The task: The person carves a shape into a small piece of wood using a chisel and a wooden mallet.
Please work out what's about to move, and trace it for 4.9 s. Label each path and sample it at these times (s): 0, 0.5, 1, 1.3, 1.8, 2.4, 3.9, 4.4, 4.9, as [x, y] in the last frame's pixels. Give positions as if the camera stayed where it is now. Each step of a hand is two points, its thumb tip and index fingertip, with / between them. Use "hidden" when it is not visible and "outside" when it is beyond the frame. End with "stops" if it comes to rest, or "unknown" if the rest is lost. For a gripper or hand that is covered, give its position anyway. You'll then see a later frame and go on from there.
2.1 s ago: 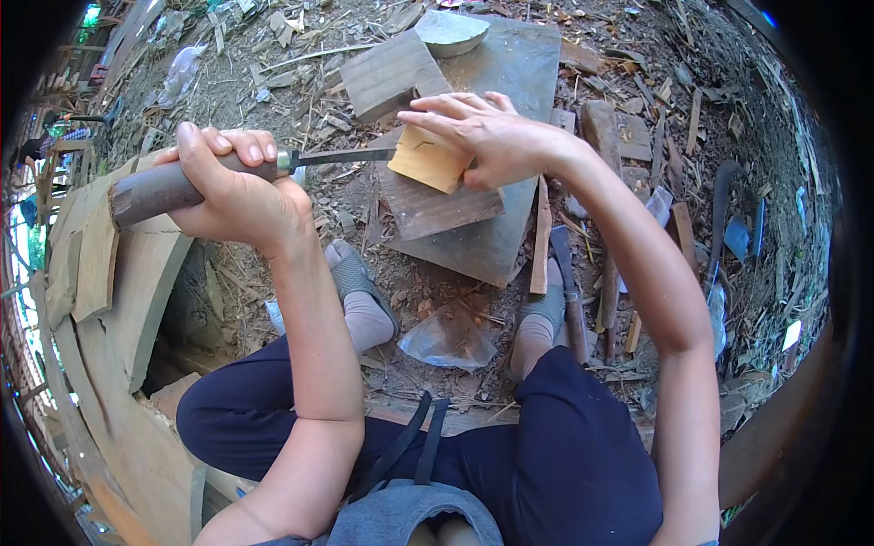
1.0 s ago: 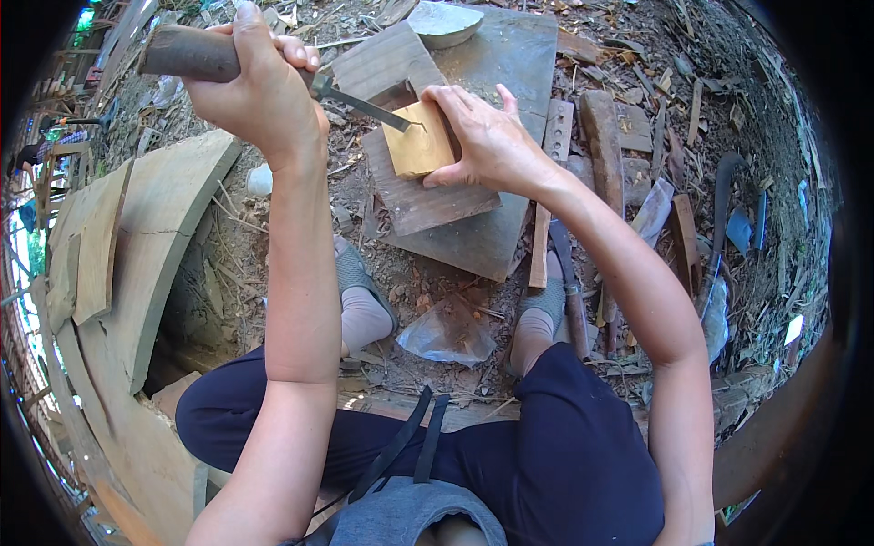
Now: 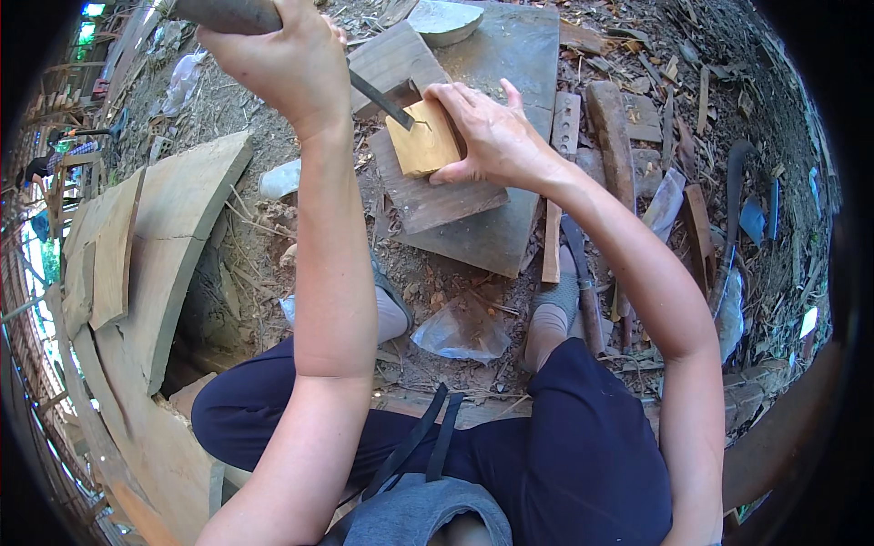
wooden-handled chisel: [307, 44] [294, 70] [294, 79] [306, 70] [322, 66] [336, 53] [355, 49] [345, 76] [348, 67]
long wooden club mallet: [619, 172] [619, 172] [619, 172] [619, 172] [623, 178] hidden hidden [659, 163] [636, 166]
left hand: outside [271, 6]/[239, 33] [265, 30]/[233, 51] [285, 18]/[245, 38] [318, 19]/[262, 25] [352, 10]/[300, 20] [386, 7]/outside [364, 19]/[338, 26] [383, 14]/[353, 24]
right hand: [437, 175]/[431, 91] [437, 173]/[431, 90] [451, 139]/[480, 65] [599, 159]/[633, 137] [613, 178]/[636, 156] unknown

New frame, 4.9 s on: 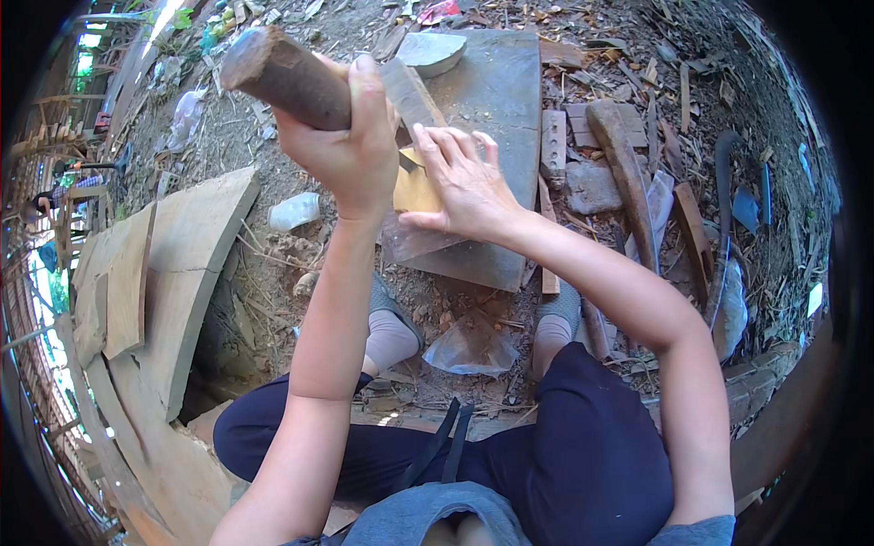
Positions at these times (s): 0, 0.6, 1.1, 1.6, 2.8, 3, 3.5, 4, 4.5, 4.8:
wooden-handled chisel: [341, 115] [246, 221] [254, 205] [263, 191] [288, 126] [294, 107] [297, 107] [296, 108] [302, 102] [303, 100]
left hand: [367, 63]/[341, 75] [206, 197]/[212, 220] [206, 175]/[212, 197] [209, 153]/[218, 175] [255, 63]/[257, 92] [273, 44]/[269, 70] [271, 37]/[269, 65] [267, 47]/[266, 73] [302, 41]/[288, 67] [301, 42]/[289, 67]
right hand: [412, 219]/[430, 126] [401, 220]/[421, 130] [465, 179]/[393, 145] [439, 182]/[414, 136] [446, 181]/[416, 133] [446, 180]/[415, 133] [447, 181]/[415, 131] stops

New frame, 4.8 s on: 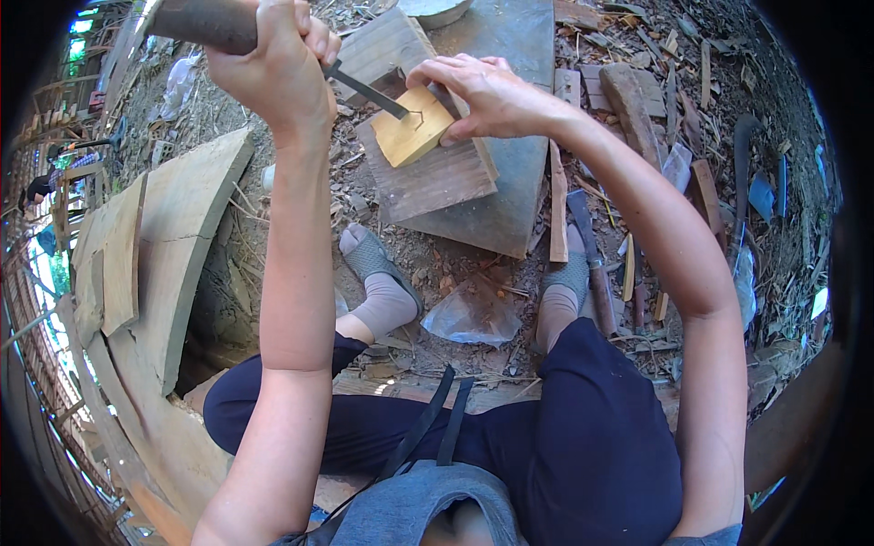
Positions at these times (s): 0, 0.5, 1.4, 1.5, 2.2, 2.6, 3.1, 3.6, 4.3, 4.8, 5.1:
wooden-handled chisel: [291, 45] [287, 57] [315, 42] [325, 40] [339, 45] [358, 32] [338, 49] [303, 59] [315, 50] [343, 53] [335, 63]
long wooden club mallet: [643, 142] [640, 147] [639, 173] [642, 135] hidden hidden outside [636, 151] [637, 163] hidden hidden
left hand: outside/[275, 11] outside/[286, 28] outside/[315, 6] outside/[321, 2] outside/[333, 1] outside [362, 4]/outside [334, 3]/[317, 25] outside/[320, 16] [366, 15]/[329, 4] [346, 28]/[312, 15]
right hand: [450, 137]/[414, 83] [630, 135]/[655, 112] [628, 174]/[650, 148] [628, 146]/[651, 103] unknown

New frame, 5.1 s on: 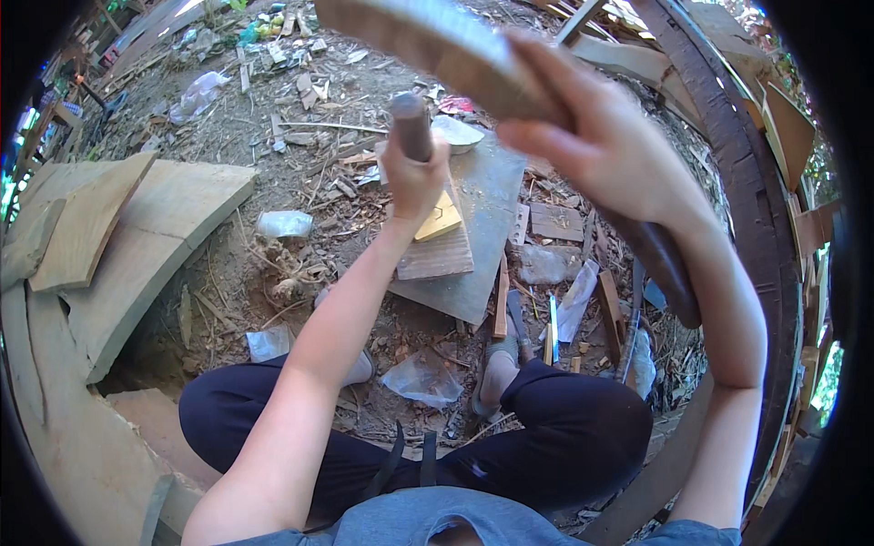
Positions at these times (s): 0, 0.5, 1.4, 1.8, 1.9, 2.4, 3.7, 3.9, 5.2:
wooden-handled chisel: [418, 156] [412, 150] [413, 142] [393, 146] [336, 165] [366, 170] [402, 162] [404, 160] [426, 145]
long wooden club mallet: [553, 109] [573, 160] [550, 252] stops
left hand: [437, 138]/[419, 119] [432, 135]/[417, 122] [444, 121]/[435, 128] [409, 124]/[399, 129] [337, 121]/[326, 131] [350, 118]/[353, 139] [379, 115]/[384, 103] [377, 119]/[385, 104] [411, 70]/[420, 96]
right hand: [505, 132]/[499, 42] [547, 189]/[566, 122] [421, 245]/[414, 191] [416, 243]/[416, 191] [417, 242]/[418, 189] [439, 223]/[429, 175] [451, 214]/[432, 181] [427, 226]/[438, 176] [439, 234]/[429, 183]

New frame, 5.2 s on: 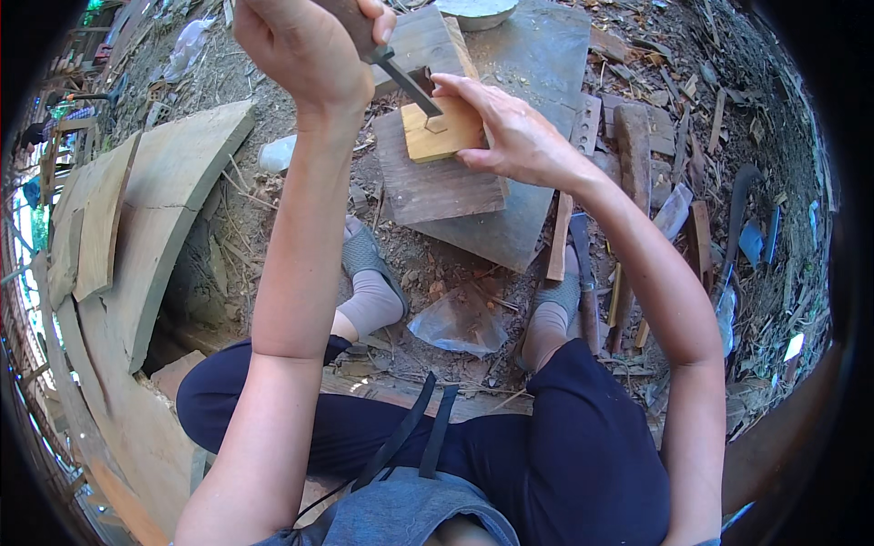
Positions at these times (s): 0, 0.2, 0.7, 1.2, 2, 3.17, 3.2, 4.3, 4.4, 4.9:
wooden-handled chisel: [355, 27] [356, 28] [329, 36] [361, 23] [376, 25] [387, 19] [384, 20] [527, 1] [536, 10] outside
long wooden club mallet: [635, 182] [635, 182] [635, 182] [635, 182] hidden [640, 7] [646, 38] [636, 192] stops
right hand: [468, 147]/[442, 74] [469, 149]/[444, 75] [468, 148]/[442, 77] [611, 168]/[644, 141] unknown

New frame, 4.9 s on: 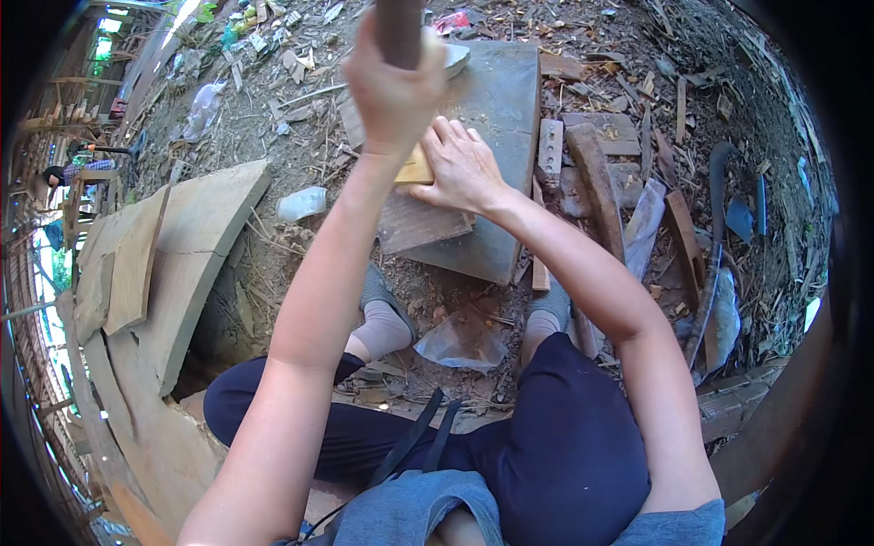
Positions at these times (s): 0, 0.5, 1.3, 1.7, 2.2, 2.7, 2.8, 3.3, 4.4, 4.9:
wooden-handled chisel: [399, 66] [283, 156] [267, 154] [279, 139] [285, 143] [290, 130] [292, 131] [285, 135] [312, 116] [319, 109]
small yellow wood block: [415, 161] [405, 166] [407, 170] [400, 181] [403, 166] [415, 180] [428, 193] [414, 191] [411, 172] [412, 172]
left hand: [437, 35]/[421, 30] [252, 117]/[254, 132] [235, 116]/[229, 130] [257, 99]/[242, 117] [252, 94]/[251, 111] [210, 116]/[257, 80] [215, 108]/[258, 83] [210, 103]/[252, 96] [259, 53]/[284, 75] [294, 48]/[290, 70]
right hand: [411, 186]/[426, 139] [408, 191]/[424, 140] [436, 195]/[389, 128] [427, 207]/[405, 134] [407, 206]/[420, 133] [454, 167]/[407, 138] [456, 153]/[402, 135] [448, 206]/[390, 145] [427, 196]/[422, 124] [427, 195]/[420, 125]

